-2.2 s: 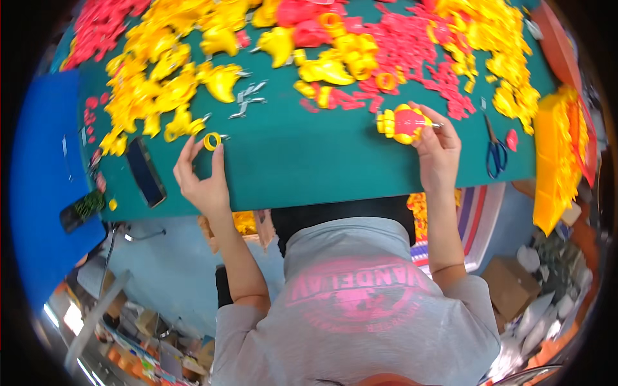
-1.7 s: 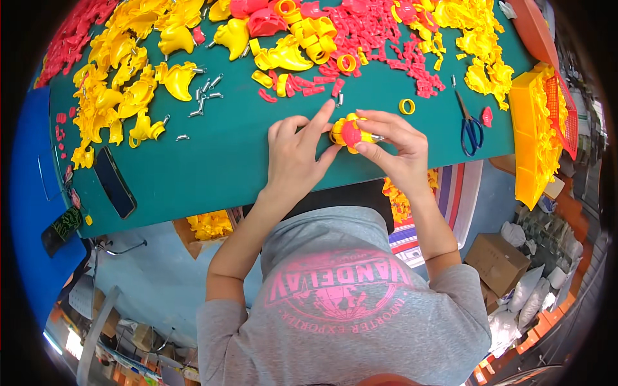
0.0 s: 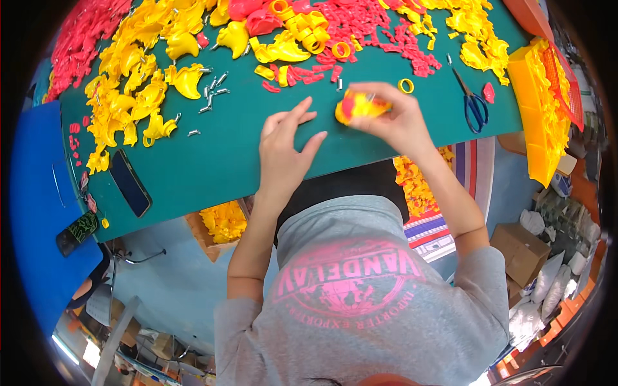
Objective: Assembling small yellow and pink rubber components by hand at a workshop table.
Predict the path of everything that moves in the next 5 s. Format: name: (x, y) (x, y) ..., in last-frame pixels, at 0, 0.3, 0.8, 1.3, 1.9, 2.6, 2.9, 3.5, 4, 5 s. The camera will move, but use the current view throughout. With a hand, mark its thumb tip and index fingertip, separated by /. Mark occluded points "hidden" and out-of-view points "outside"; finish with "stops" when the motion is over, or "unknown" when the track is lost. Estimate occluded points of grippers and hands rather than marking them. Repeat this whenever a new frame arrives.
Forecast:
yellow and pink toy body: (359, 107) (385, 110) hidden hidden hidden hidden hidden hidden hidden hidden
yellow half shell with spring: hidden hidden hidden hidden (150, 100) (317, 127) stops
small pink ridged strip: hidden hidden hidden hidden (372, 53) (346, 97) (323, 107) (318, 107) (316, 114) (334, 129)
left hand: (322, 137)/(310, 99) (309, 131)/(304, 112) (159, 96)/(150, 92) (104, 95)/(99, 87) (147, 118)/(134, 115) (300, 125)/(294, 114) (306, 123)/(300, 111) (305, 125)/(299, 112) (297, 132)/(291, 116) (291, 136)/(287, 129)
right hand: (359, 114)/(356, 87) (412, 106)/(390, 92) (400, 163)/(405, 162) (406, 182)/(407, 182) (380, 62)/(383, 58) (353, 103)/(357, 99) (333, 114)/(334, 107) (332, 113)/(332, 107) (344, 98)/(343, 92) outside

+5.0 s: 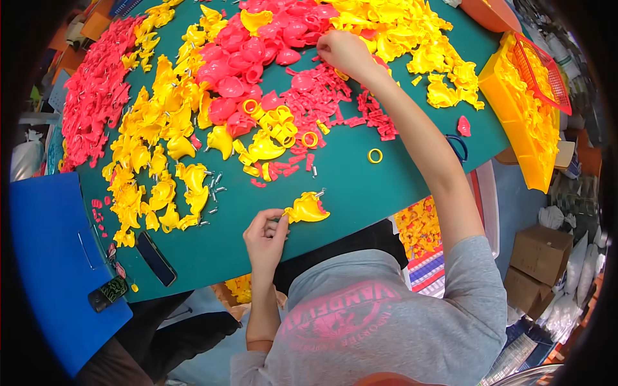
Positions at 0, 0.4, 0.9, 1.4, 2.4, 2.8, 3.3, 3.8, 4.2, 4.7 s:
yellow half shell with spring: (306, 208) (308, 209) (308, 209) (309, 213) (308, 208) (305, 207) (309, 213) (340, 197) (320, 197) (278, 213)
small pink ridged strip: (321, 206) (323, 207) (323, 206) (322, 210) (323, 210) (320, 212) (325, 207) (324, 192) (324, 180) (279, 194)
pink oval belly piece: hidden hidden (339, 177) (303, 197) (299, 198) (300, 197) (310, 200) (327, 197) (302, 195) (259, 214)
yellow half shell: hidden hidden hidden hidden hidden hidden hidden (446, 99) (442, 94) (322, 170)
left hand: (285, 218)/(281, 212) (286, 218)/(283, 213) (284, 217)/(281, 212) (284, 214)/(282, 210) (298, 219)/(294, 215) (315, 228)/(315, 222) (300, 237)/(299, 230) (310, 207)/(314, 180) (289, 195)/(308, 176) (248, 237)/(265, 200)
right hand: (322, 51)/(321, 46) (319, 32)/(319, 25) (344, 170)/(328, 161) (315, 189)/(307, 184) (312, 194)/(307, 192) (314, 196)/(309, 192) (330, 215)/(340, 209) (340, 196)/(345, 183) (442, 86)/(448, 81) (335, 165)/(334, 161)

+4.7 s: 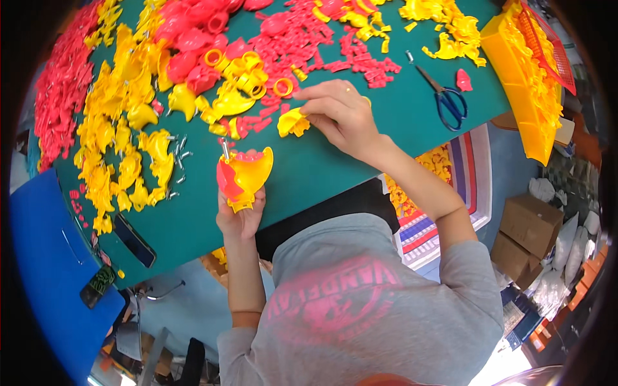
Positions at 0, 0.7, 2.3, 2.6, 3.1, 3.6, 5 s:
yellow half shell with spring: (248, 176) (255, 191) (283, 185) (289, 188) (285, 186) (277, 180) (329, 142)
small pink ridged strip: (248, 154) (254, 170) hidden (292, 174) (294, 180) hidden hidden
pink oval belly piece: (227, 179) (234, 196) (292, 186) (271, 191) (275, 185) (279, 178) (325, 131)
yellow half shell: (294, 122) (331, 163) (294, 181) (276, 175) (267, 177) (270, 163) (315, 123)
left hand: (216, 207)/(234, 163) (233, 216)/(229, 167) (311, 218)/(272, 163) (298, 204)/(271, 168) (290, 198)/(273, 181) (291, 192)/(269, 159) (263, 155)/(269, 141)
right hand: (312, 116)/(310, 111) (349, 190)/(322, 162) (315, 203)/(300, 153) (298, 204)/(283, 168) (295, 201)/(285, 174) (293, 191)/(283, 165) (335, 139)/(330, 109)

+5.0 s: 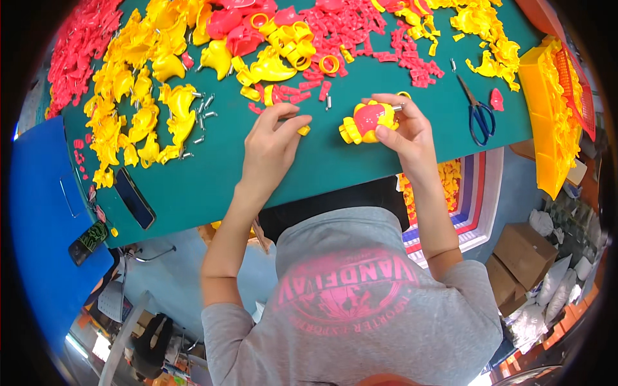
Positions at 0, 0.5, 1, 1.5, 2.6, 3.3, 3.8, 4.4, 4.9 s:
yellow half shell with spring: (369, 130) (323, 145) (302, 151) (300, 151) hidden hidden hidden hidden hidden
pink oval belly piece: (368, 118) (314, 140) (293, 148) (291, 147) hidden hidden hidden hidden hidden
yellow half shell: (365, 107) (323, 127) (298, 136) (293, 137) hidden hidden hidden hidden hidden
yellow ring: (303, 130) (294, 148) hidden hidden hidden hidden hidden hidden hidden
yellow half shell with spring: (181, 128) (181, 128) (181, 128) (181, 128) (162, 137) (309, 148) stops
small pink ridged strip: hidden hidden hidden hidden hidden (378, 60) (349, 117) (348, 130) (315, 129)
left hand: (296, 130)/(307, 116) (305, 157)/(293, 118) (294, 163)/(269, 121) (287, 168)/(261, 131) (175, 151)/(167, 149) (290, 163)/(281, 146) (294, 144)/(287, 129) (297, 143)/(293, 132) (301, 141)/(297, 130)
right hand: (377, 128)/(375, 98) (322, 157)/(321, 112) (309, 163)/(295, 130) (312, 162)/(288, 132) (406, 203)/(405, 200) (378, 67)/(385, 61) (362, 124)/(362, 114) (361, 137)/(361, 129) (331, 139)/(330, 135)

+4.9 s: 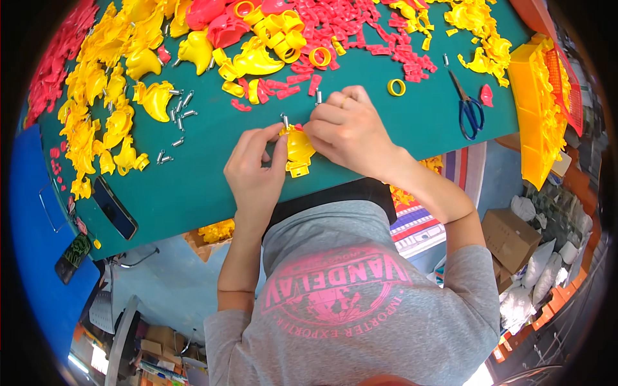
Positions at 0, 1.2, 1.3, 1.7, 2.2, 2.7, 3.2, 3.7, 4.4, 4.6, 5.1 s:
yellow half shell with spring: (297, 150) (283, 152) (282, 151) (282, 152) (286, 154) (293, 154) (292, 155) (296, 152) (317, 140) (310, 136) (267, 156)
small pink ridged strip: (298, 126) (296, 144) (296, 144) (297, 146) (302, 151) (310, 153) (312, 159) (316, 155) (323, 118) (316, 114) (274, 132)
pink oval belly piece: hidden hidden hidden hidden (339, 62) (335, 105) (281, 139) (282, 137) (290, 134) (281, 131) (240, 151)
left hand: (284, 140)/(280, 128) (250, 169)/(243, 158) (251, 169)/(244, 159) (252, 168)/(246, 163) (254, 161)/(250, 156) (264, 155)/(259, 149) (262, 144)/(259, 140) (264, 143)/(261, 139) (271, 148)/(290, 113) (258, 157)/(286, 120) (225, 189)/(242, 126)
right hand: (316, 137)/(315, 132) outside outside outside (355, 77)/(356, 70) (342, 100)/(343, 86) (298, 134)/(292, 128) (299, 136)/(294, 127) (420, 48)/(418, 41) (459, 23)/(468, 24) (338, 125)/(342, 114)

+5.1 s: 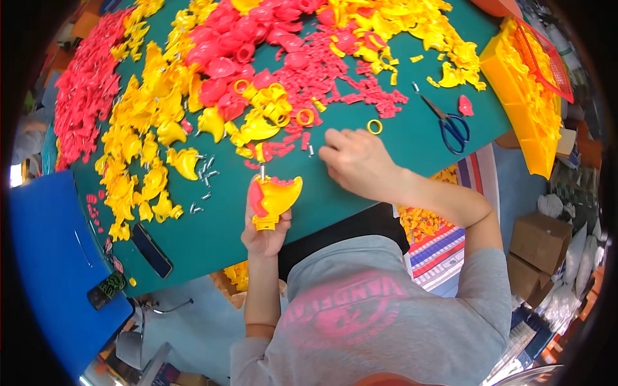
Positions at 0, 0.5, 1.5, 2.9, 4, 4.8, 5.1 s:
yellow half shell with spring: (276, 200) (273, 199) (296, 202) (310, 207) (356, 158) (361, 154) (346, 158)
small pink ridged strip: (281, 180) (271, 182) hidden (315, 198) hidden hidden hidden
pink oval belly piece: (256, 198) (260, 204) (306, 202) hidden (356, 145) (360, 142) (343, 147)
yellow half shell: hidden (339, 181) (330, 207) (307, 195) (345, 141) (353, 135) (336, 139)
left hand: (245, 228)/(256, 178) (263, 229)/(250, 185) (317, 232)/(288, 184) (308, 219)/(295, 200) (221, 157)/(217, 151) (157, 148)/(153, 150) (151, 174)/(147, 171)
right hand: (333, 168)/(333, 158) (352, 202)/(325, 176) (335, 237)/(314, 183) (311, 221)/(299, 192) (361, 149)/(350, 127) (363, 147)/(358, 123) (346, 155)/(342, 125)

